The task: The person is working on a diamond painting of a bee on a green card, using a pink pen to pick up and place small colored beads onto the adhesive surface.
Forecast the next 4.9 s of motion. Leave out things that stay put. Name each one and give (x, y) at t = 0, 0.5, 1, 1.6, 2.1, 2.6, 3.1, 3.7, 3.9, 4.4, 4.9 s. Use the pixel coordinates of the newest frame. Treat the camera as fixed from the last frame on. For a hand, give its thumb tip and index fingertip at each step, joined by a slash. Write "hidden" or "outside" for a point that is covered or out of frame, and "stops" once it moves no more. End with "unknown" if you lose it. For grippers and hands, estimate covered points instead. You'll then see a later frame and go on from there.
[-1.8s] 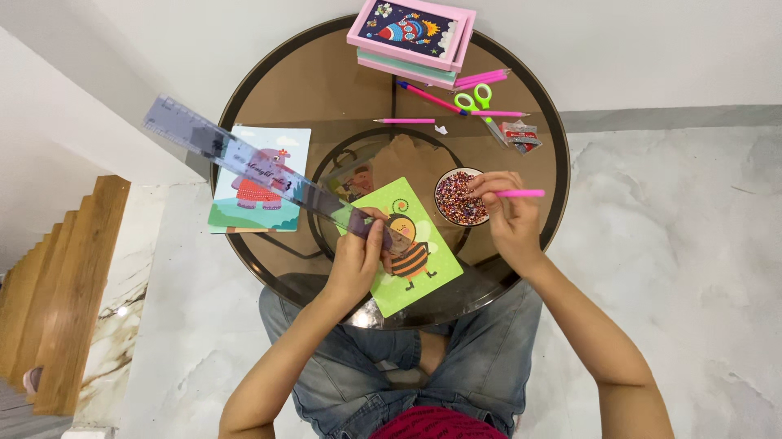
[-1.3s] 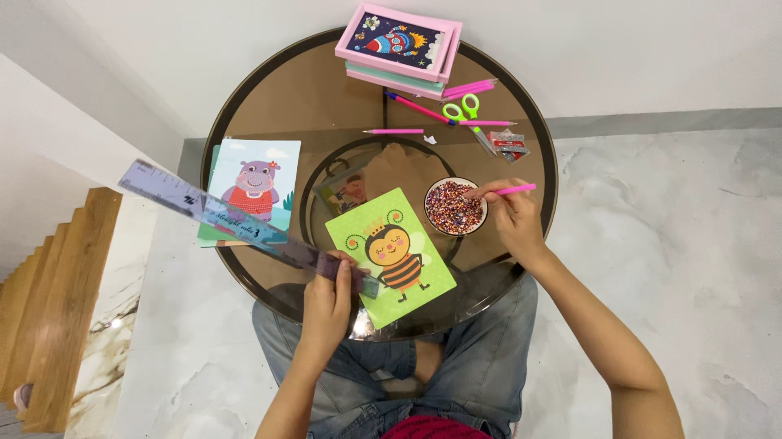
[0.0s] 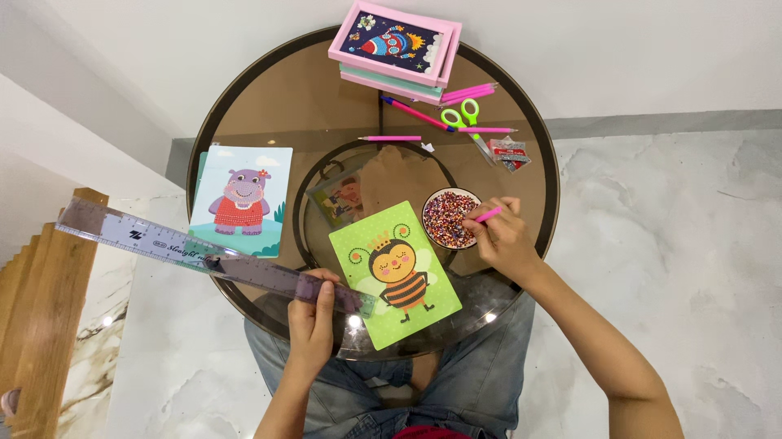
translucent purple ruler: (217, 260) (218, 257) (215, 264) (242, 260) (286, 252) (285, 251) (284, 252) (285, 257) (284, 258) (285, 257) (277, 268)
pink diamond painting pen: (483, 217) (481, 219) (498, 219) (465, 258) (436, 263) (431, 261) (435, 262) (427, 263) (426, 262) (429, 263) (433, 263)
left hand: (326, 286)/(338, 281) (326, 284)/(338, 281) (325, 285)/(338, 283) (359, 282)/(366, 271) (391, 281)/(386, 269) (389, 278)/(388, 268) (388, 279)/(388, 269) stops
right hand: (464, 221)/(469, 223) (466, 221)/(466, 227) (480, 221)/(476, 229) (444, 260)/(437, 263) (418, 267)/(418, 267) stops

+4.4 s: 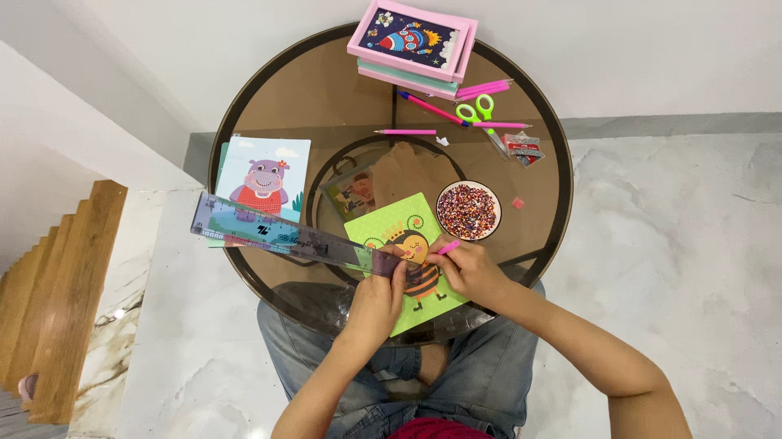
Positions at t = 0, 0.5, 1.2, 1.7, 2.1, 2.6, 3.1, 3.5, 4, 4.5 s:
translucent purple ruler: (303, 241) (295, 251) (265, 264) (268, 265) (268, 265) (278, 265) (285, 262) (285, 262) (290, 268) (330, 210)
pink diamond painting pen: (442, 251) (447, 250) (431, 239) (431, 241) (434, 241) (430, 244) (432, 249) (435, 250) stops
left hand: (401, 265)/(401, 257) (398, 267)/(399, 257) (372, 258)/(374, 251) (374, 259)/(376, 253) (374, 260)/(376, 253) (380, 260)/(379, 254) (385, 261)/(383, 254) (384, 261)/(383, 254) (399, 260)/(396, 254) (406, 256)/(404, 257)
right hand: (428, 254)/(429, 259) (432, 252)/(429, 260) (417, 242)/(415, 246) (419, 245)/(415, 250) (419, 248)/(417, 253) (420, 250)/(419, 256) (419, 256)/(424, 263) (421, 257)/(426, 263) (426, 256)/(429, 262) (427, 255)/(431, 260)

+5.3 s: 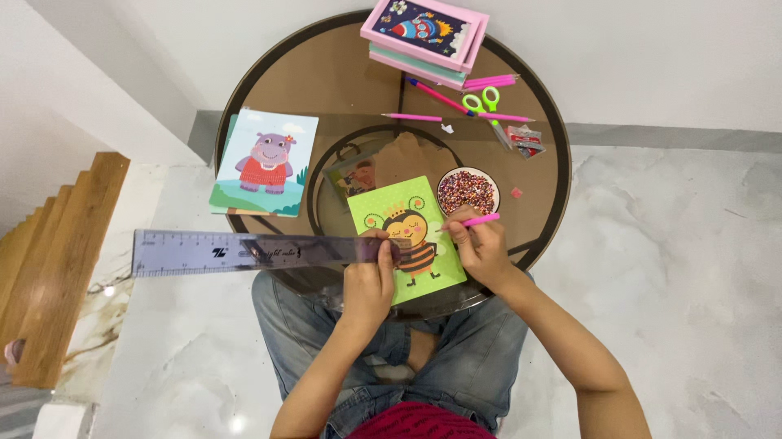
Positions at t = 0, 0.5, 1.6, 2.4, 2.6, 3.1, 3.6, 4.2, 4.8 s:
translucent purple ruler: (271, 251) (277, 253) (241, 276) (238, 283) (238, 282) (239, 280) (257, 257) (324, 184) (348, 171)
pink diamond painting pen: (472, 222) (480, 223) (502, 190) (501, 188) (497, 191) (515, 183) (487, 218) (449, 225) (451, 225)
left hand: (385, 243)/(386, 242) (386, 252)/(385, 246) (364, 264)/(367, 257) (365, 266)/(368, 258) (365, 265)/(368, 258) (364, 266)/(367, 257) (382, 258)/(386, 253) (406, 235)/(399, 244) (417, 231)/(416, 226)
right hand: (450, 220)/(444, 231) (458, 217)/(448, 225) (486, 190)/(483, 199) (487, 188)/(489, 196) (487, 189)/(487, 200) (501, 182)/(493, 195) (465, 220)/(461, 220) (432, 228)/(432, 235) (435, 229)/(437, 235)

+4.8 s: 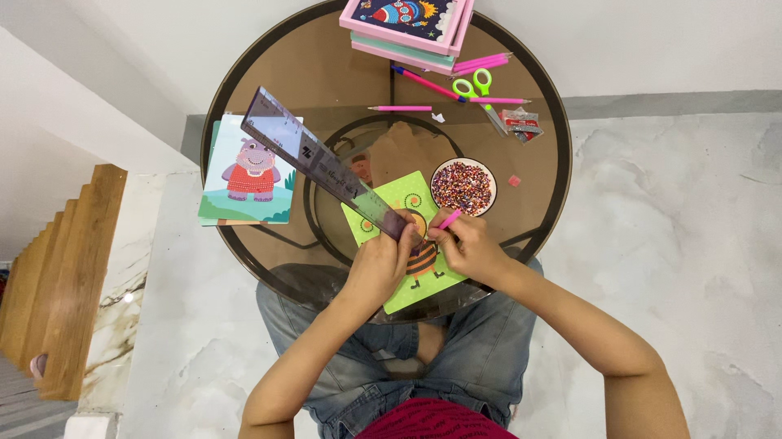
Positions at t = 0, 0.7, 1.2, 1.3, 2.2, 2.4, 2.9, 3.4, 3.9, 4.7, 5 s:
translucent purple ruler: (332, 174) (345, 171) (350, 173) (350, 172) (353, 175) (353, 174) (355, 175) (313, 179) (334, 177) (342, 172) (340, 173)
left hand: (410, 233)/(409, 226) (417, 234)/(411, 232) (414, 236)/(409, 237) (416, 235)/(410, 238) (420, 234)/(408, 252) (417, 233)/(407, 250) (419, 234)/(408, 250) (398, 231)/(396, 244) (405, 237)/(403, 238) (410, 235)/(408, 229) (408, 236)/(407, 232)

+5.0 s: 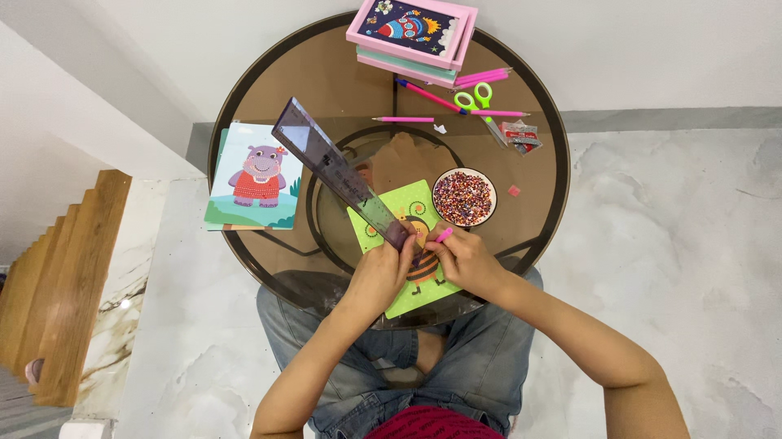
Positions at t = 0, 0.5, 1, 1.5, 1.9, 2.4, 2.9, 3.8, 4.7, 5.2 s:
translucent purple ruler: (345, 180) (341, 187) (342, 186) (312, 191) (321, 193) (245, 273) (232, 325) (254, 332) (224, 326) (313, 189)
pink diamond painting pen: (441, 237) (442, 232) (445, 230) (443, 231) (439, 236) (505, 195) (499, 188) (490, 190) (521, 177) (446, 230)
left hand: (410, 243)/(408, 239) (416, 245)/(412, 240) (414, 243)/(406, 252) (400, 235)/(398, 231) (398, 241)/(398, 234) (357, 271)/(360, 261) (340, 287)/(343, 283) (346, 293)/(348, 285) (344, 284)/(350, 276) (399, 244)/(398, 249)
right hand: (427, 241)/(427, 246) (428, 239)/(428, 245) (430, 237)/(429, 243) (427, 238)/(428, 243) (423, 241)/(423, 243) (488, 193)/(478, 192) (481, 187)/(477, 195) (473, 190)/(471, 194) (505, 177)/(493, 180) (425, 237)/(426, 238)

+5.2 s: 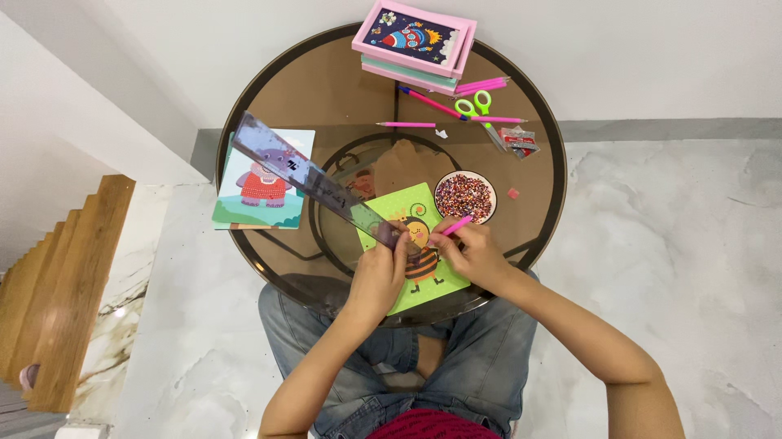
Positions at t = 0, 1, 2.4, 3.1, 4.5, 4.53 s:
translucent purple ruler: (321, 188) (323, 188) (329, 196) (330, 196) (246, 267) (246, 267)
pink diamond painting pen: (450, 229) (441, 233) (445, 231) (437, 239) (515, 172) (513, 174)
left hand: (404, 242)/(402, 247) (401, 237)/(399, 245) (408, 242)/(399, 255) (407, 243)/(400, 253) (351, 269)/(362, 267) (352, 269)/(362, 267)
right hand: (430, 235)/(430, 237) (423, 235)/(424, 241) (429, 235)/(430, 239) (422, 242)/(425, 244) (497, 173)/(489, 181) (495, 175)/(488, 183)

